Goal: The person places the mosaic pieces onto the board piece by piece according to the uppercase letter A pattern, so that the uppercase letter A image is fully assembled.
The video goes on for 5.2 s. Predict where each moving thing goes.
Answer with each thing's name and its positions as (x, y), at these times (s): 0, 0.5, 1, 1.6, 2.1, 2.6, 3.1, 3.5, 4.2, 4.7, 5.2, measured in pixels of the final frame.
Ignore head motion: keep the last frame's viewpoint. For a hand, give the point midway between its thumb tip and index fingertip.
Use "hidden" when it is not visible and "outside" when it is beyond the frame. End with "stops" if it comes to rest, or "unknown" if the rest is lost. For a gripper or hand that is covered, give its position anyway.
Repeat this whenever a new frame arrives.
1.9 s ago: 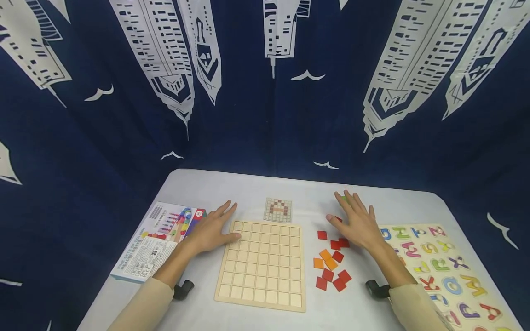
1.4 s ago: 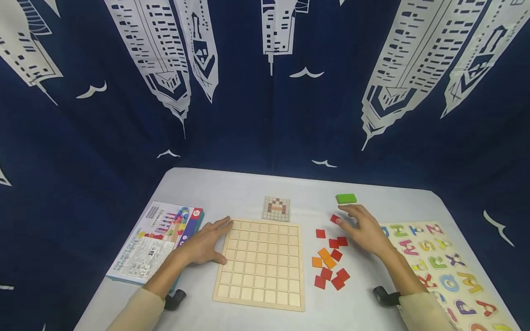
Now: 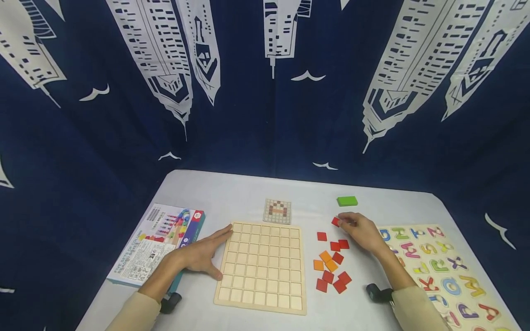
red square mosaic tile: (336, 222) (336, 221) (336, 221) (336, 222) (335, 224) (334, 226) (334, 226) (329, 227) (318, 225) (306, 221) (295, 222)
right hand: (344, 220) (343, 221) (341, 222) (341, 223) (341, 223) (339, 222) (338, 222) (334, 222) (321, 220) (310, 218) (299, 218)

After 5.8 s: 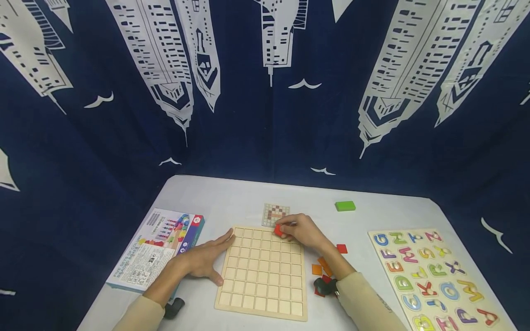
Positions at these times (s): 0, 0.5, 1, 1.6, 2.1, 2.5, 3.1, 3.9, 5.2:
red square mosaic tile: (279, 230) (272, 231) (269, 233) stops
right hand: (284, 227) (277, 227) (274, 231) (272, 232) (272, 232) (273, 232) (273, 232) (274, 233) (298, 228)

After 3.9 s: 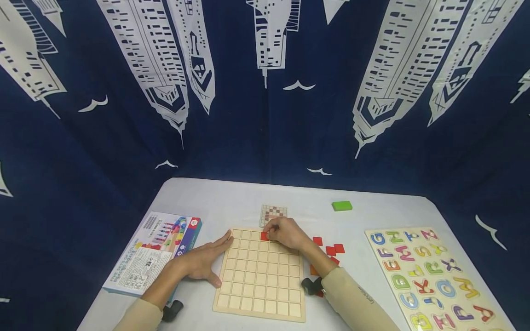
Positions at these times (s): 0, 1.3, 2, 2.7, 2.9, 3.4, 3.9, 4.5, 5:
right hand: (272, 234) (296, 229) (316, 234) (322, 239) stops

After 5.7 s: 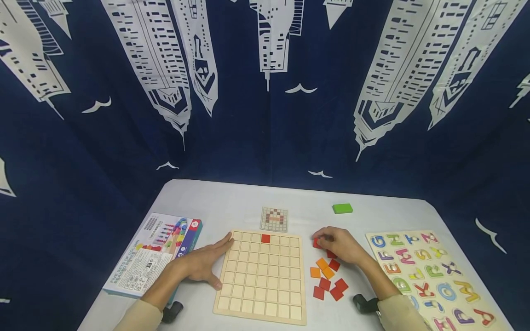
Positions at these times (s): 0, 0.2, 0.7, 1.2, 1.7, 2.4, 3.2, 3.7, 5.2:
red square mosaic tile: (317, 243) (317, 242) (314, 237) (310, 236) (304, 237) (294, 237) (273, 247) (265, 249) (254, 247)
right hand: (321, 240) (321, 238) (318, 234) (314, 233) (309, 234) (297, 235) (277, 243) (270, 244) (260, 244)

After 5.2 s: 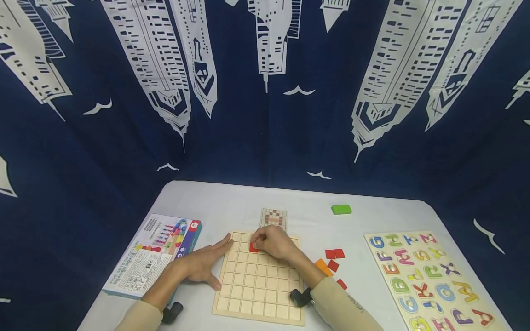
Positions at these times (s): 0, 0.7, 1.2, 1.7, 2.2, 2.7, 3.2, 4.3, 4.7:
right hand: (259, 245) (260, 244) (260, 245) (259, 244) (259, 244) (263, 246) (280, 244) (319, 244) (327, 245)

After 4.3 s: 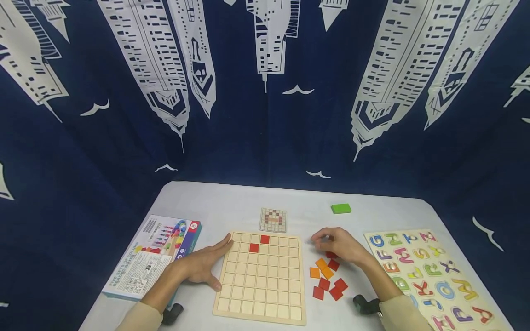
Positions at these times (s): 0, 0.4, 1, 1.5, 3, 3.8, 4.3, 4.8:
red square mosaic tile: (330, 255) (330, 255) (330, 255) (331, 252) (329, 250) (327, 244) (323, 243) (316, 242)
right hand: (319, 243) (328, 245) (333, 249) (333, 251) (331, 252) (330, 243) (326, 242) (319, 242)

